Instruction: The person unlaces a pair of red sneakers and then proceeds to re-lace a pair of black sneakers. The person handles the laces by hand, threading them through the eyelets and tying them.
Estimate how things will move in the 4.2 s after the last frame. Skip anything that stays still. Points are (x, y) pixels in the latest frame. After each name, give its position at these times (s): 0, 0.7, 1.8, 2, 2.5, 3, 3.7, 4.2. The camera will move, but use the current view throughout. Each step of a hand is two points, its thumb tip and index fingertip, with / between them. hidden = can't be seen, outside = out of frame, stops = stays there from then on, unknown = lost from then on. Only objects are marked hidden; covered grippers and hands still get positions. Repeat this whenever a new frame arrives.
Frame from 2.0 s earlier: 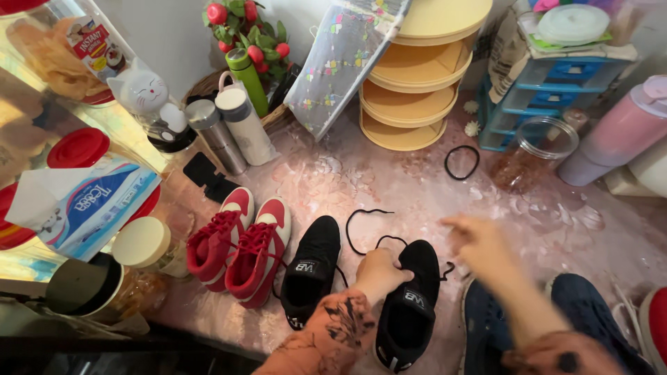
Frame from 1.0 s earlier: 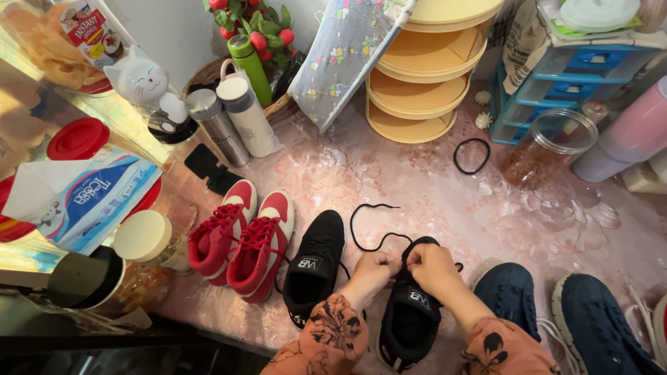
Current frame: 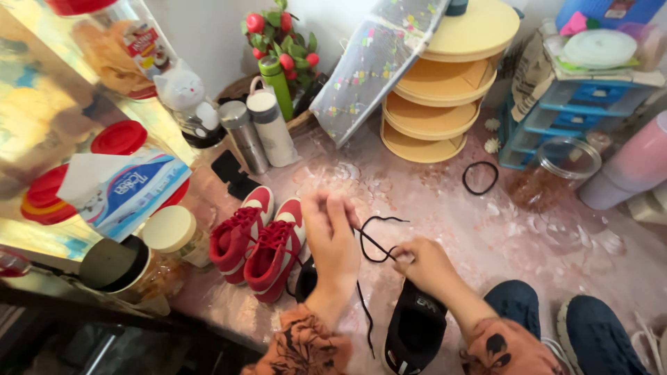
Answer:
black sneaker: (419, 310) (397, 313) (414, 296) (416, 301) (415, 301) (419, 308) stops
black shoelace: (373, 245) (386, 226) (378, 221) (381, 222) (364, 316) (364, 268) stops
left hand: (335, 197)/(336, 197) (409, 78)/(411, 85) (389, 255)/(388, 247) (388, 246)/(387, 245) (407, 219)/(407, 216) (414, 279)/(415, 279) (425, 279)/(419, 276) (424, 279)/(422, 278)
right hand: (397, 266)/(396, 256) (393, 271)/(393, 240) (437, 312)/(417, 287) (416, 312)/(414, 275) (438, 286)/(435, 280) (425, 282)/(428, 280) (436, 279)/(433, 284) (436, 284)/(432, 282)

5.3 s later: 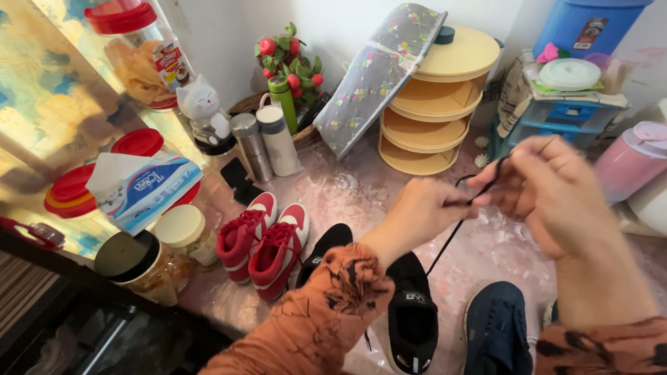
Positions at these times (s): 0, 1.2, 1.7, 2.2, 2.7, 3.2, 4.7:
black sneaker: (412, 308) (409, 305) (408, 306) (407, 307) (407, 305) (401, 299) (407, 300)
black shoelace: (454, 229) (364, 271) (367, 268) stops
left hand: (476, 213)/(470, 204) (391, 285)/(390, 282) (382, 289)/(390, 285) (381, 293)/(388, 286) (378, 286)/(385, 284) (375, 283)/(368, 283) (372, 292)/(370, 288)
right hand: (522, 151)/(516, 154) (402, 280)/(400, 277) (398, 283)/(401, 279) (392, 285)/(395, 281) (390, 283)/(393, 279) (382, 288)/(385, 283) (429, 241)/(420, 242)

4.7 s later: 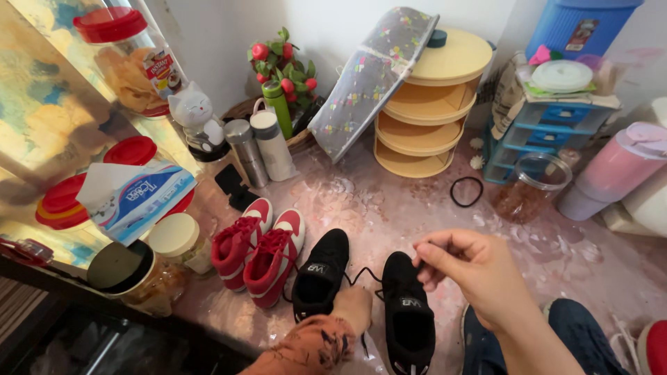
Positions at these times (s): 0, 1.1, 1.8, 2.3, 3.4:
black shoelace: (366, 274) (380, 249) (357, 278) (360, 276) (367, 284)
left hand: (370, 299)/(369, 295) (387, 187)/(391, 179) (411, 283)/(411, 283) (420, 292)/(419, 289) (424, 300)/(422, 293)
right hand: (427, 250)/(418, 251) (384, 311)/(382, 300) (426, 294)/(424, 297) (432, 296)/(426, 299) (434, 304)/(428, 299)

